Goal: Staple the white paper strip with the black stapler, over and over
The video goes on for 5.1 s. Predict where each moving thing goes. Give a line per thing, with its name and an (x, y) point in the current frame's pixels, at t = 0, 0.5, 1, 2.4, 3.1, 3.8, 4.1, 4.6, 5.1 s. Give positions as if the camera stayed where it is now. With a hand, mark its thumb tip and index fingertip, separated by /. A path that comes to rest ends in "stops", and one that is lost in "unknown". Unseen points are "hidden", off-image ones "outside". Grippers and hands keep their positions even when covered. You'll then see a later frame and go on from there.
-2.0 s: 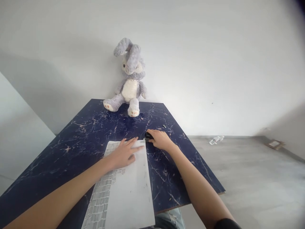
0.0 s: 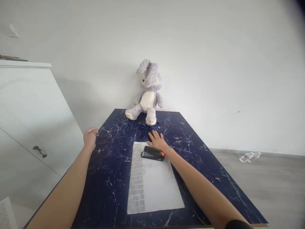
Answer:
black stapler: (153, 154) (116, 151) hidden (159, 153) (158, 148) (157, 151) (157, 154) stops
white paper with pencil drawing: (152, 175) (112, 175) hidden (158, 173) stops
left hand: (97, 133)/(98, 130) (98, 133)/(99, 130) (97, 135)/(100, 131) (141, 138)/(146, 142) (140, 138)/(144, 140) (140, 137)/(140, 133) (153, 150)/(152, 141) (139, 140)/(140, 137) (119, 136)/(121, 135)
right hand: (148, 141)/(150, 133) (114, 140)/(113, 134) unknown

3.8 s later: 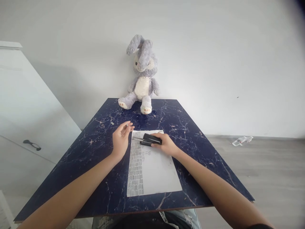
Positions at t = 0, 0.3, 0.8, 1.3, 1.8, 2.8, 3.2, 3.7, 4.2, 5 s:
black stapler: (151, 141) (151, 143) (151, 144) (151, 144) (151, 144) (151, 144) (151, 144) (149, 143) (148, 142) (168, 127)
white paper with pencil drawing: (151, 162) (151, 162) (151, 162) (151, 162) (151, 162) (151, 162) (151, 162) (151, 162) (151, 162) (143, 170)
left hand: (132, 126)/(131, 123) (145, 140)/(144, 131) (131, 130)/(133, 126) (111, 126)/(114, 125) (134, 132)/(132, 130) (138, 145)/(137, 144) (132, 144)/(134, 143) (138, 141)/(138, 140) (139, 140)/(141, 139) (144, 148)/(151, 139)
right hand: (152, 144)/(149, 136) (149, 147)/(147, 137) (165, 129)/(164, 128) (180, 125)/(176, 124) (181, 125)/(179, 124) (177, 127)/(173, 127) (175, 126)/(172, 125) (148, 146)/(148, 143) (148, 146)/(149, 143) (167, 129)/(168, 126)

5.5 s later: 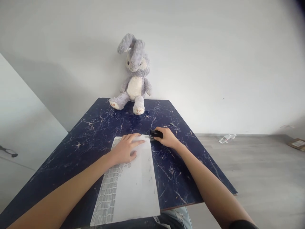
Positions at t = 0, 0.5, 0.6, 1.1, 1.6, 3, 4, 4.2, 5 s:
black stapler: (158, 135) (155, 135) (154, 135) (154, 134) (153, 135) (152, 136) (151, 138) (152, 136) (134, 148)
white paper with pencil drawing: (130, 176) (128, 181) (129, 180) (135, 179) (134, 182) (135, 181) stops
left hand: (135, 151)/(145, 142) (137, 153)/(149, 144) (137, 153)/(150, 144) (141, 153)/(152, 144) (141, 154)/(152, 144) (143, 153)/(153, 144) (143, 152)/(152, 146) (142, 152)/(152, 145) (122, 129)/(124, 133)
right hand: (156, 138)/(155, 135) (151, 133)/(152, 136) (151, 131)/(153, 137) (151, 130)/(153, 137) (151, 131)/(152, 137) (151, 131)/(151, 137) (148, 134)/(151, 136) (148, 135)/(151, 134) (136, 153)/(134, 148)

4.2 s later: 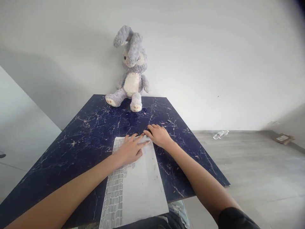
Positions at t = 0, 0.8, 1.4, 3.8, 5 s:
black stapler: (150, 133) (131, 146) (173, 139) (135, 139) (141, 137)
white paper with pencil drawing: (133, 177) (135, 177) (176, 159) (134, 162) (141, 162)
left hand: (140, 149)/(150, 142) (119, 127)/(121, 131) (122, 128)/(124, 133) unknown
right hand: (146, 132)/(149, 131) (134, 150)/(133, 146) (173, 126)/(171, 128) (133, 138)/(125, 134) (150, 136)/(144, 135)

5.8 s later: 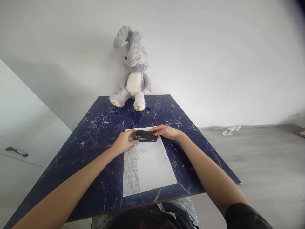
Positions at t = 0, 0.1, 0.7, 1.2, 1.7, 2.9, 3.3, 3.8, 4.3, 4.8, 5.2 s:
black stapler: (146, 135) (146, 136) (143, 131) (141, 134) (145, 129) (142, 140) stops
left hand: (139, 141)/(140, 133) (139, 141)/(139, 132) (128, 125)/(131, 125) (130, 128)/(133, 130) (126, 125)/(126, 124) (104, 122)/(106, 118) (106, 126)/(108, 127) (108, 121)/(109, 121) (121, 124)/(122, 126) (122, 128)/(126, 125) (129, 141)/(131, 139)
right hand: (156, 135)/(149, 134) (155, 135)/(149, 135) (148, 133)/(141, 130) (145, 136)/(137, 135) (145, 133)/(145, 130) (173, 121)/(171, 120) stops

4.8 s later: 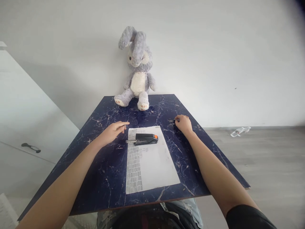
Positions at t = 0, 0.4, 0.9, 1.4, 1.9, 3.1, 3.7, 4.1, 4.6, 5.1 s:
black stapler: (146, 139) (146, 139) (146, 139) (146, 139) (144, 139) (143, 139) (165, 124) (160, 129) (159, 130) (156, 131)
white paper with pencil drawing: (149, 158) (149, 158) (149, 158) (149, 158) (149, 158) (149, 158) (141, 168) (137, 173) (137, 174) (142, 173)
left hand: (126, 127)/(130, 124) (133, 140)/(134, 138) (134, 142)/(135, 140) (130, 144)/(132, 140) (129, 142)/(131, 140) (134, 134)/(137, 130) (141, 142)/(145, 135) (141, 145)/(150, 138) (141, 146)/(152, 139) (146, 146)/(156, 140)
right hand: (178, 121)/(175, 120) (178, 121)/(175, 120) (177, 121)/(175, 120) (177, 121)/(174, 120) (144, 142)/(144, 137) (141, 143)/(141, 137) (163, 125)/(162, 121) (159, 130)/(157, 126) (154, 131)/(154, 130) (152, 125)/(156, 132)

